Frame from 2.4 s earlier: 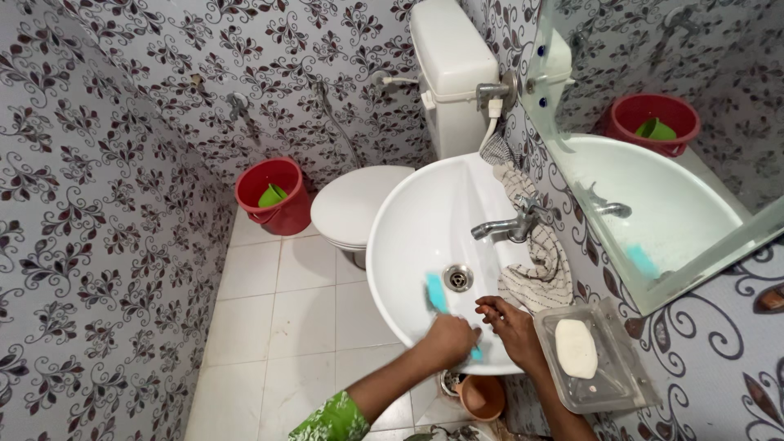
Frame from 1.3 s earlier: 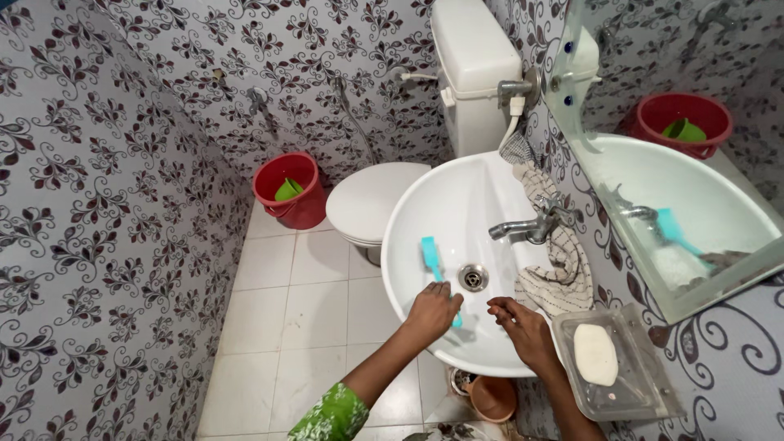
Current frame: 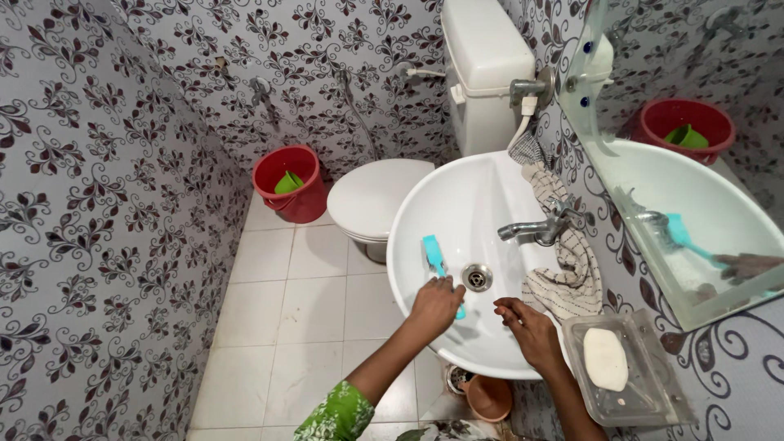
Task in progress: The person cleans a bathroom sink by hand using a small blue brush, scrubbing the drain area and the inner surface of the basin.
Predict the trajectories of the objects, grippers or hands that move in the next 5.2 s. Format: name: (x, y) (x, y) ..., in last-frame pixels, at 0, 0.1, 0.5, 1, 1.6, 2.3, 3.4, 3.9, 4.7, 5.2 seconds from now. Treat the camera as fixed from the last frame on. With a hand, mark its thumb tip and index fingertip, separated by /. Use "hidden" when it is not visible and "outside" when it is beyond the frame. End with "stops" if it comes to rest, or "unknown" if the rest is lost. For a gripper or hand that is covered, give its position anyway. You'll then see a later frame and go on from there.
small blue scrub brush: (443, 276) (450, 290) (447, 289) (470, 328) (478, 320) (473, 323) (445, 281) (471, 307) (489, 299) (474, 319)
left hand: (457, 303)/(455, 297) (467, 318)/(467, 313) (460, 317)/(459, 312) (474, 357)/(478, 348) (481, 345)/(486, 338) (474, 352)/(478, 346) (455, 309)/(456, 305) (467, 337)/(476, 287) (465, 318)/(465, 284) (421, 295)/(423, 267)
right hand: (503, 309)/(499, 304) (503, 309)/(499, 304) (500, 311)/(499, 306) (501, 312)/(499, 307) (498, 313)/(498, 307) (498, 313)/(498, 307) (497, 313)/(498, 306) (486, 323)/(481, 315) (494, 321)/(500, 311) (479, 343)/(478, 333)

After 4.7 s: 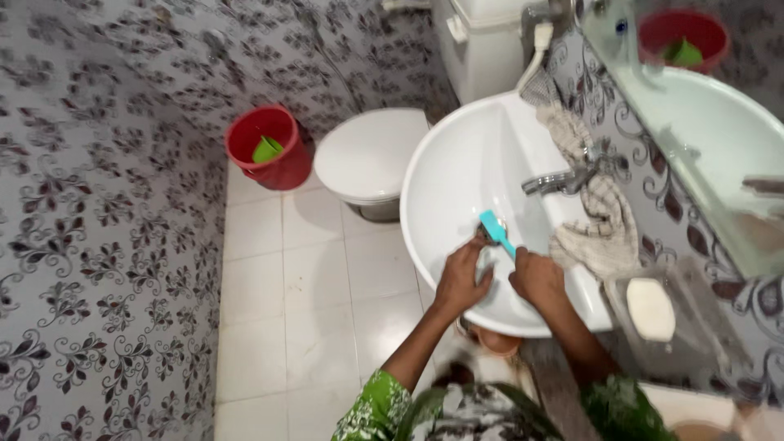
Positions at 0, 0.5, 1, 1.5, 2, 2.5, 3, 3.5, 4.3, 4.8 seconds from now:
small blue scrub brush: (511, 250) (501, 274) (538, 313) (525, 267) (512, 225) (512, 228) (502, 225) (530, 316) (470, 243) (506, 292)
left hand: (496, 276)/(491, 240) (455, 262)/(450, 230) (451, 262)/(451, 229) (454, 258)/(460, 236) (456, 255)/(448, 227) (457, 260)/(450, 231) (463, 259)/(458, 231) (464, 264)/(461, 233) (472, 265)/(470, 232) (485, 272)/(482, 240)
right hand: (519, 272)/(524, 261) (509, 297)/(507, 287) (558, 337)/(536, 327) (538, 285)/(532, 278) (524, 252)/(518, 235) (514, 257)/(511, 253) (507, 245)/(504, 238) (543, 339)/(516, 314) (472, 262)/(473, 237) (518, 310)/(503, 279)

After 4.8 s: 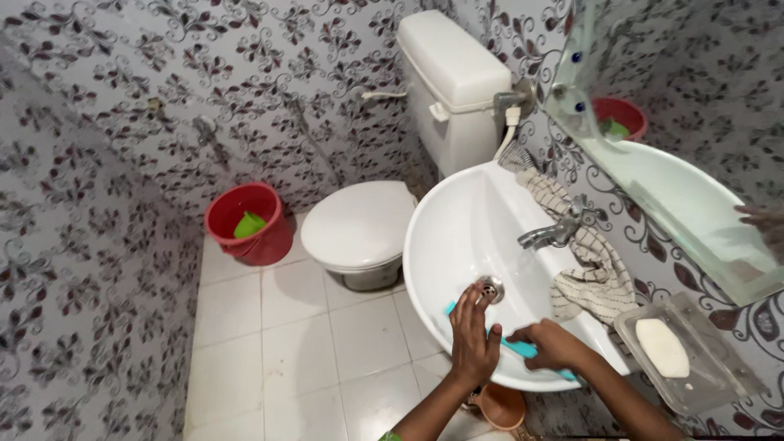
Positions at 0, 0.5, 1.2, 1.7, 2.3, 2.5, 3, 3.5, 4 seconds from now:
small blue scrub brush: (512, 344) (474, 272) (469, 264) (546, 355) (535, 316) (507, 276) (536, 327) (488, 259) (457, 291)
left hand: (498, 321)/(488, 292) (510, 317)/(492, 294) (488, 301)/(481, 293) (481, 307)/(477, 294) (484, 310)/(482, 299) (481, 309)/(479, 299) (484, 313)/(484, 306) (480, 314)/(480, 306) (487, 313)/(475, 290)
right hand: (528, 361)/(506, 331) (489, 300)/(484, 281) (480, 289)/(474, 267) (589, 374)/(561, 354) (541, 347)/(538, 346) (513, 293)/(512, 288) (537, 350)/(536, 352) (494, 283)/(491, 269) (462, 316)/(458, 293)

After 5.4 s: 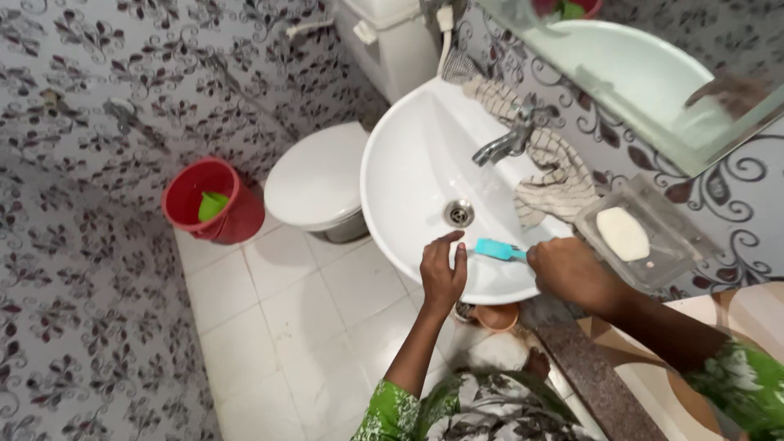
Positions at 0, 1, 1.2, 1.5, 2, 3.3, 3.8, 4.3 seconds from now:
small blue scrub brush: (524, 256) (522, 279) (543, 263) (534, 275) (511, 238) (465, 198) (467, 271) (451, 221)
left hand: (463, 247)/(462, 237) (442, 253)/(432, 222) (442, 252)/(428, 222) (442, 252)/(437, 225) (444, 252)/(444, 230) (444, 242)/(434, 224) (446, 250)/(435, 226) (451, 239)/(452, 230)
right hand: (543, 269)/(543, 267) (558, 277)/(543, 273) (568, 271)/(569, 272) (567, 274)/(564, 272) (522, 238)/(525, 238) (474, 224)/(473, 212) (493, 285)/(472, 260) (471, 239)/(463, 223)

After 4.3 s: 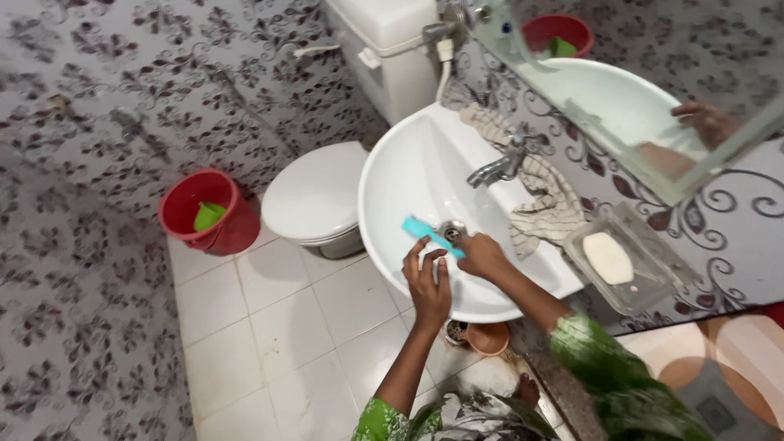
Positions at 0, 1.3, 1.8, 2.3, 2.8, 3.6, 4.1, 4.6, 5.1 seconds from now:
small blue scrub brush: (443, 243) (443, 246) (448, 252) (464, 262) (490, 269) (435, 240) (439, 249) (456, 267) (447, 253)
left hand: (443, 260)/(444, 252) (465, 268)/(457, 249) (455, 251)/(454, 237) (502, 287)/(495, 269) (510, 289)/(503, 270) (472, 273)/(465, 258) (483, 282)/(477, 263) (496, 292)/(489, 273) (492, 277)/(483, 261)
right hand: (462, 261)/(455, 245) (456, 260)/(449, 239) (479, 258)/(474, 251) (503, 271)/(497, 247) (509, 288)/(507, 239) (509, 277)/(503, 245) (510, 278)/(503, 250) (510, 276)/(503, 252) (515, 270)/(512, 246)

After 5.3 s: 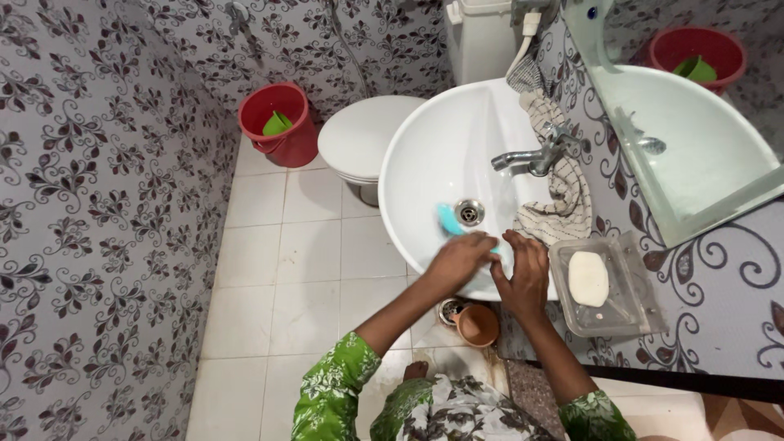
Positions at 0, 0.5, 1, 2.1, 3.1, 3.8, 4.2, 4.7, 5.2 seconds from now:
small blue scrub brush: (468, 239) (479, 255) (453, 204) (457, 202) (473, 207) (484, 211) (474, 219) (457, 209) (449, 208)
left hand: (494, 259)/(493, 244) (480, 273)/(486, 256) (471, 247)/(472, 233) (457, 231)/(458, 216) (464, 241)/(465, 223) (422, 221)/(424, 205) (456, 218)/(453, 195) (584, 155)/(569, 128) (568, 152)/(563, 126)
right hand: (497, 260)/(507, 235) (500, 262)/(505, 233) (492, 241)/(510, 213) (502, 188)/(511, 176) (478, 209)/(486, 201) (483, 227)/(482, 224) (483, 242)/(480, 226) (454, 230)/(450, 221) (468, 241)/(467, 237)

